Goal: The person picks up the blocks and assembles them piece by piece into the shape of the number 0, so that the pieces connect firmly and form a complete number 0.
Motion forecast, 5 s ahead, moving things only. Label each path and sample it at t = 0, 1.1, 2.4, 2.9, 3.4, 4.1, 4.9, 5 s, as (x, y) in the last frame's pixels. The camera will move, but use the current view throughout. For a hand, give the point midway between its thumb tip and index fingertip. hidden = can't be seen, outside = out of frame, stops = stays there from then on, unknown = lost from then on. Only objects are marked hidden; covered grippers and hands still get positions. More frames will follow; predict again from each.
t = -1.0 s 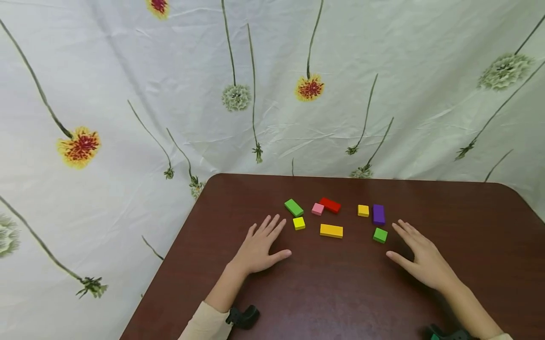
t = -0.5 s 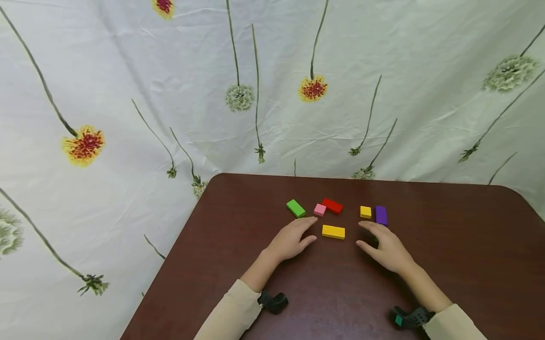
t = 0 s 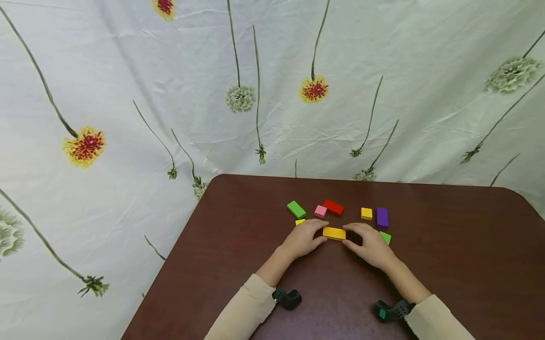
long orange-yellow block: (334, 233) (335, 240) (336, 260) stops
small green square block: (385, 238) (385, 238) (385, 238) (385, 238) (384, 238) (384, 238) (364, 245) (362, 246)
left hand: (316, 231) (318, 238) (318, 260) stops
right hand: (332, 234) (332, 241) (334, 263) (336, 259) (369, 236) (371, 238) (351, 245) (349, 246)

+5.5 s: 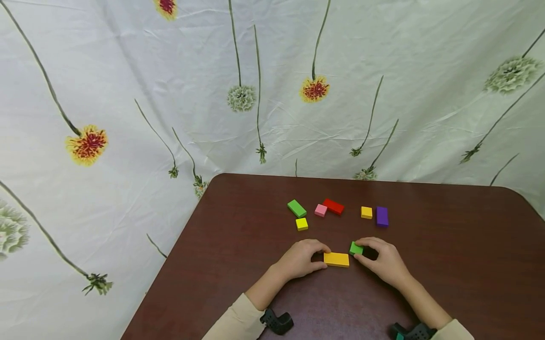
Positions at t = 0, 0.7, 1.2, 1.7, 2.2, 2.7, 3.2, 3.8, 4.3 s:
small bright yellow square block: (301, 224) (301, 224) (301, 224) (301, 224) (302, 224) (302, 224) (309, 232) (316, 246) (316, 248)
left hand: (317, 259) (317, 259) (317, 259) (316, 256) (291, 224) (292, 225) (298, 233) (305, 248) (306, 250)
right hand: (343, 250) (341, 253) (333, 258) stops

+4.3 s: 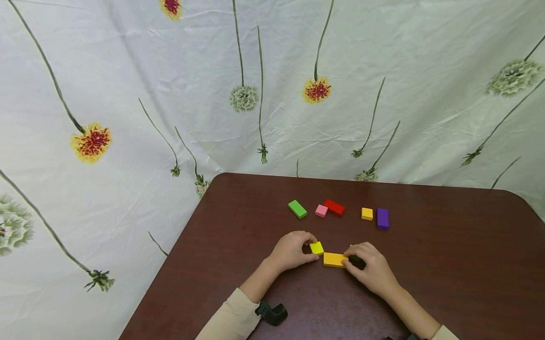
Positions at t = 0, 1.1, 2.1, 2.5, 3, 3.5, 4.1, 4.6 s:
long purple block: (382, 219) (382, 219) (382, 216) (383, 218) (379, 217) (360, 224) (355, 231) (355, 233)
left hand: (306, 250) (316, 256) stops
right hand: (331, 260) (332, 259) (367, 214) (368, 217) (365, 217) (348, 224) (342, 230) (343, 229)

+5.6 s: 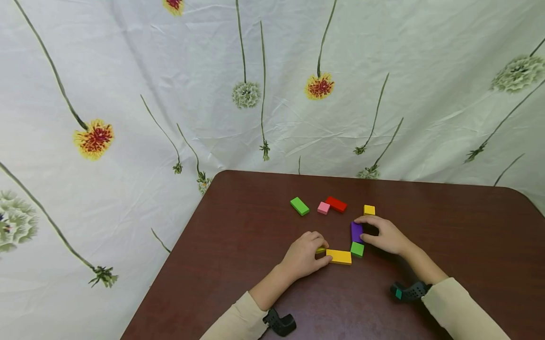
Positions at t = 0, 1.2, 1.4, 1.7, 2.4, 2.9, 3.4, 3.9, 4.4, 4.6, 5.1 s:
long green block: (300, 206) (300, 206) (300, 206) (300, 206) (300, 206) (301, 209) (308, 218) (313, 223) (314, 227) stops
left hand: (318, 253) (318, 253) (318, 252) (309, 237) (289, 205) (291, 207) (299, 217) (304, 224) (305, 228) stops
right hand: (346, 228) (342, 241) stops

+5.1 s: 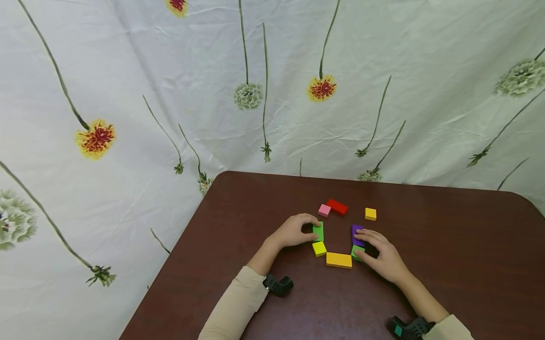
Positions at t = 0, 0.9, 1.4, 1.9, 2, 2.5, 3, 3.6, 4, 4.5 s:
small orange-yellow square block: (370, 213) (370, 213) (370, 213) (370, 213) (370, 213) (370, 213) (363, 213) (354, 217) stops
left hand: (308, 230) (311, 240) stops

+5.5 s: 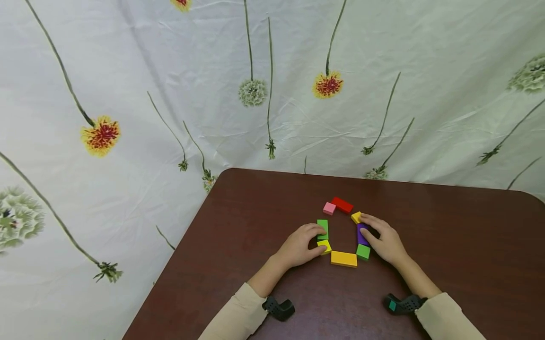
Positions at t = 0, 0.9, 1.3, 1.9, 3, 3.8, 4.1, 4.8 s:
left hand: (316, 240) (315, 203) (318, 206) (315, 210) (315, 214) (317, 222) stops
right hand: (349, 223) (348, 224) (348, 224) (348, 224) (348, 224) (348, 224) (350, 219) (327, 203)

